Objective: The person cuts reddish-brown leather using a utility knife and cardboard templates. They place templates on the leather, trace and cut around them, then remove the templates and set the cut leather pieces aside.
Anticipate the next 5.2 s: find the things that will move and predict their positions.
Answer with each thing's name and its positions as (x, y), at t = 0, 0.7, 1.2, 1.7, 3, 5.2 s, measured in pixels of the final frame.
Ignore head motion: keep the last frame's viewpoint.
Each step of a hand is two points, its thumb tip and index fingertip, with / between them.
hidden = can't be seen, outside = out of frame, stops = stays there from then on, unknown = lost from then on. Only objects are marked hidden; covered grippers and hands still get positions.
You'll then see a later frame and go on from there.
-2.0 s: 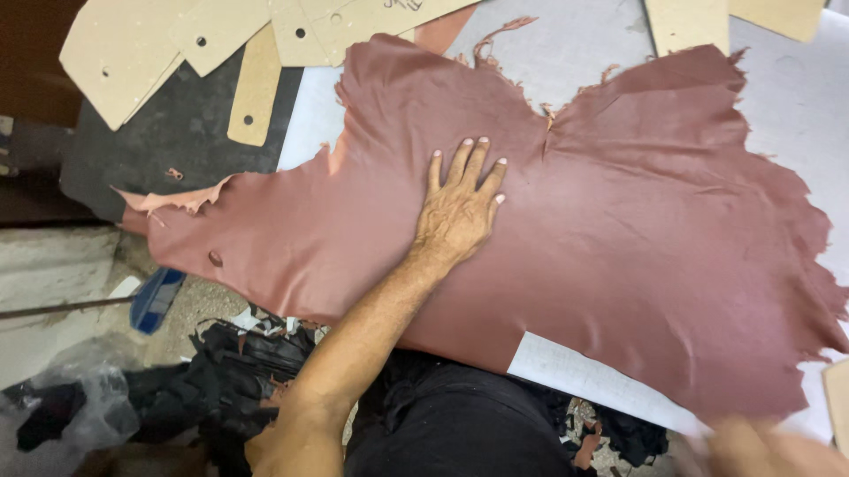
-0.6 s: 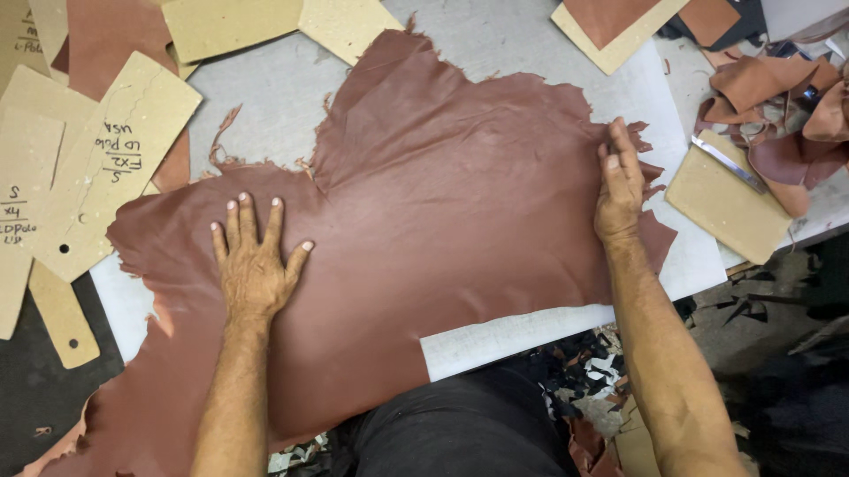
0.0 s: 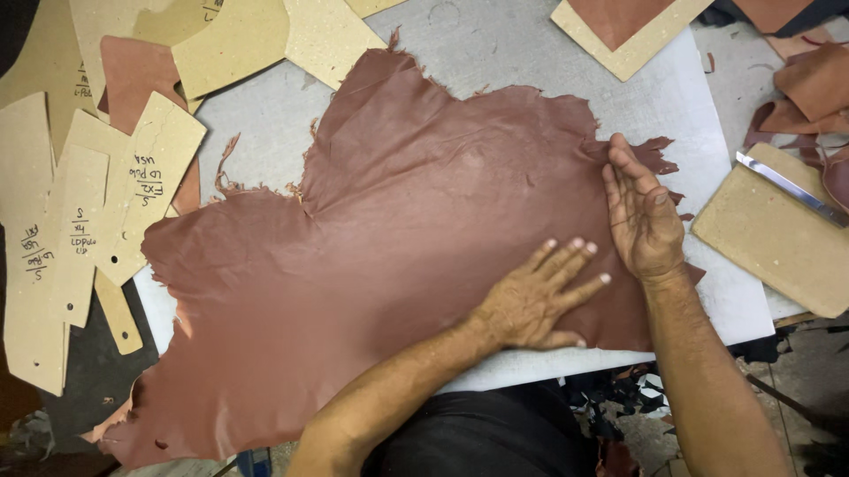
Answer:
large reddish-brown leather hide: (371, 258) (375, 262) (385, 254) (384, 253) (395, 255) (377, 232)
left hand: (588, 344)/(605, 273) (555, 295)/(546, 226) (605, 377)/(622, 303) (469, 269)/(436, 207) (537, 392)/(570, 330) unknown
right hand: (666, 188)/(617, 157) (649, 178)/(610, 148) (654, 176)/(609, 153) (653, 175)/(602, 155) (542, 207)/(561, 145) (659, 150)/(653, 107)

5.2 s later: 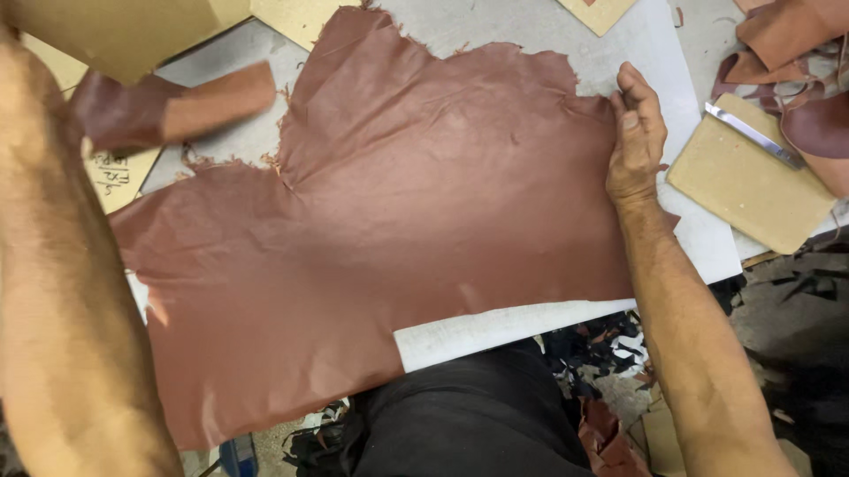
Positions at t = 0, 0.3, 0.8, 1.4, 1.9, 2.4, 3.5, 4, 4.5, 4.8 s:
notched cardboard yoke template: hidden (182, 110) (449, 268) (492, 253) (491, 254) (492, 254) (485, 262) stops
metal utility knife: (752, 135) (752, 135) (752, 135) (752, 135) (752, 135) (752, 135) (333, 257) (339, 250) (443, 191) (421, 212)
right hand: (631, 103)/(623, 64) (729, 121)/(704, 99) (611, 286)/(613, 261) (603, 263)/(609, 230) (608, 266)/(619, 236) (610, 265)/(618, 233) (410, 237)/(381, 228) (397, 250)/(363, 242) (493, 195)/(455, 190) (486, 216)/(460, 199)

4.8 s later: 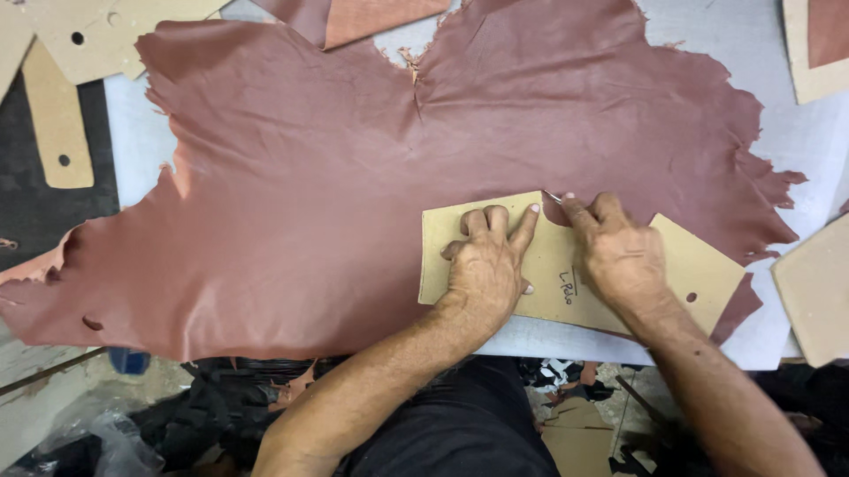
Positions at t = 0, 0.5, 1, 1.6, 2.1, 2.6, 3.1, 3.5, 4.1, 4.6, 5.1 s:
metal utility knife: (561, 201) (555, 229) (614, 244) (697, 176) (698, 257) (714, 291) (678, 383) (735, 380) (428, 252) (432, 338) (432, 306)
left hand: (529, 289)/(534, 205) (526, 290)/(531, 207) (522, 293)/(523, 211) (512, 291)/(534, 219) (618, 320)/(657, 266) (637, 308)/(702, 263) (650, 304)/(702, 267) (540, 257)/(539, 249) (528, 217)/(516, 213) (496, 220)/(544, 217) (466, 221)/(531, 208)
right hand: (585, 227)/(566, 198) (580, 259)/(563, 226) (652, 265)/(621, 237) (708, 192)/(655, 188) (718, 288)/(706, 255) (699, 308)/(714, 283) (679, 409)/(678, 387) (715, 411)/(733, 394) (430, 251)/(436, 238) (435, 348)/(437, 324) (455, 325)/(441, 296)

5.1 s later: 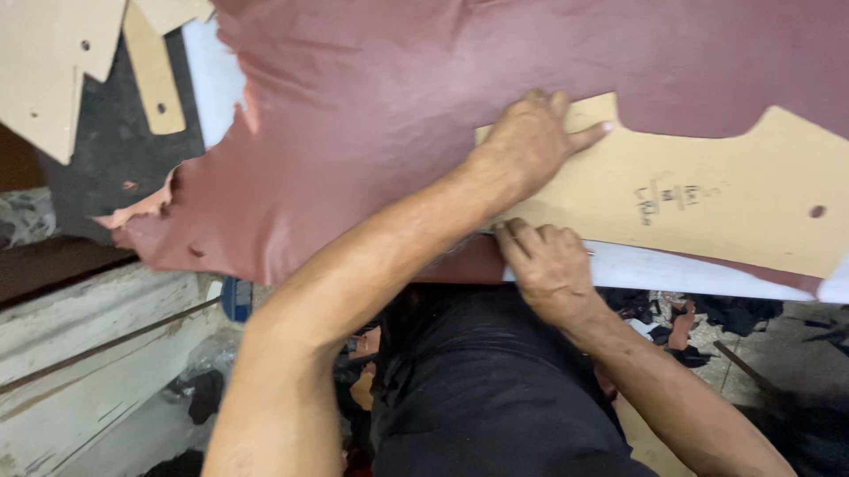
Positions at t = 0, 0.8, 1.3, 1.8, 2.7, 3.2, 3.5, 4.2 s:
large reddish-brown leather hide: (464, 73) (464, 73) (464, 73) (464, 73) (494, 78) (482, 70) stops
notched cardboard yoke template: (670, 192) (676, 195) (696, 375) outside hidden hidden hidden hidden
metal utility knife: (491, 232) (824, 300) hidden hidden (772, 227) outside (649, 218) (586, 158)
yoke-shaped cut leather panel: hidden hidden (654, 176) (654, 176) (644, 205) (703, 198) (697, 196) (717, 205)
left hand: (529, 145)/(606, 123) (490, 186)/(509, 105) (510, 105)/(496, 69) unknown
right hand: (518, 255)/(501, 225) (810, 286)/outside outside outside (747, 224)/(759, 238) (804, 220)/outside (655, 234)/(659, 204) (611, 187)/(594, 155)

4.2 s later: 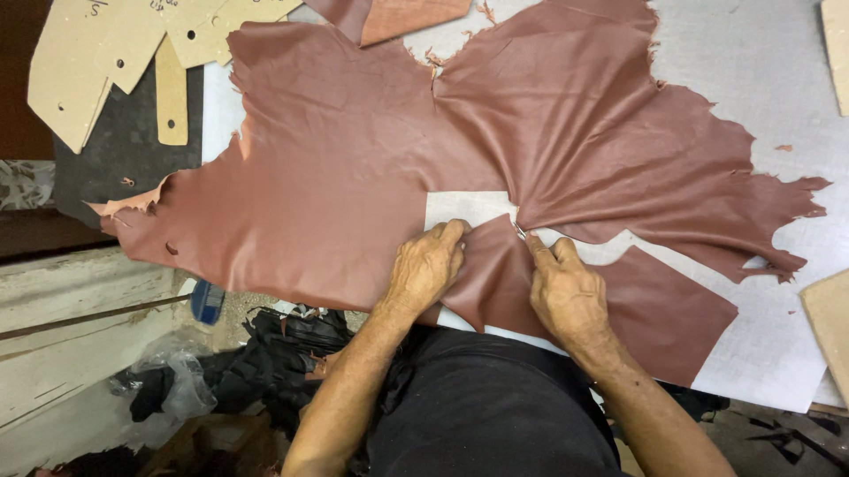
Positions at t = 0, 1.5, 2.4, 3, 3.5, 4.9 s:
large reddish-brown leather hide: (444, 146) (444, 146) (449, 153) (408, 162) (447, 147) (445, 191)
metal utility knife: (523, 236) (719, 290) (714, 251) (732, 257) (843, 334) (690, 312)
yoke-shaped cut leather panel: (624, 298) (502, 287) outside outside outside hidden
left hand: (459, 245)/(462, 230) (465, 285)/(450, 247) outside (342, 65)/(313, 38) (281, 121)/(243, 107) (416, 118)/(399, 114)
right hand: (540, 266)/(529, 235) (713, 287)/(727, 285) (709, 231)/(729, 241) (720, 235)/(739, 245) (797, 324)/(793, 340) (676, 301)/(688, 307)

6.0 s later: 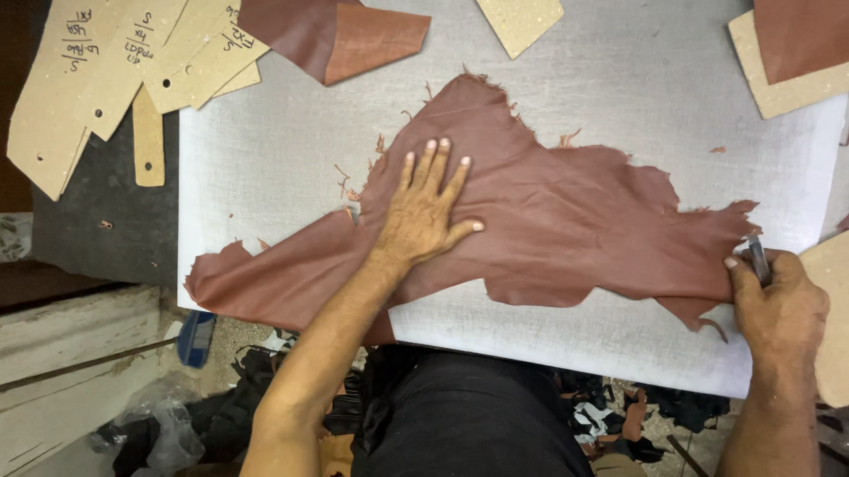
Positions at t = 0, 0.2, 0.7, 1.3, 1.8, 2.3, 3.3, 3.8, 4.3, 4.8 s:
large reddish-brown leather hide: (451, 232) (444, 225) (457, 237) (465, 217) (484, 239) (490, 236) (456, 220) stops
metal utility knife: (759, 260) (795, 264) (740, 300) (578, 263) (644, 224) (659, 222) (605, 202) (605, 202) outside (505, 20)
left hand: (489, 227)/(468, 157) (573, 306)/(584, 233) (484, 220)/(500, 169) (478, 355)/(520, 287) (499, 210)/(537, 160) (515, 182)/(541, 119) (507, 165)/(504, 102) (417, 255)/(396, 205) (417, 258)/(396, 208) (424, 260)/(404, 210)
right hand: (739, 267)/(761, 277) (761, 277)/(784, 278) (718, 314)/(733, 316) (573, 263)/(590, 261) (628, 218)/(652, 235) (641, 219)/(662, 235) (605, 207)/(622, 215) (604, 208)/(618, 213) (561, 5)/outside (493, 45)/(513, 8)

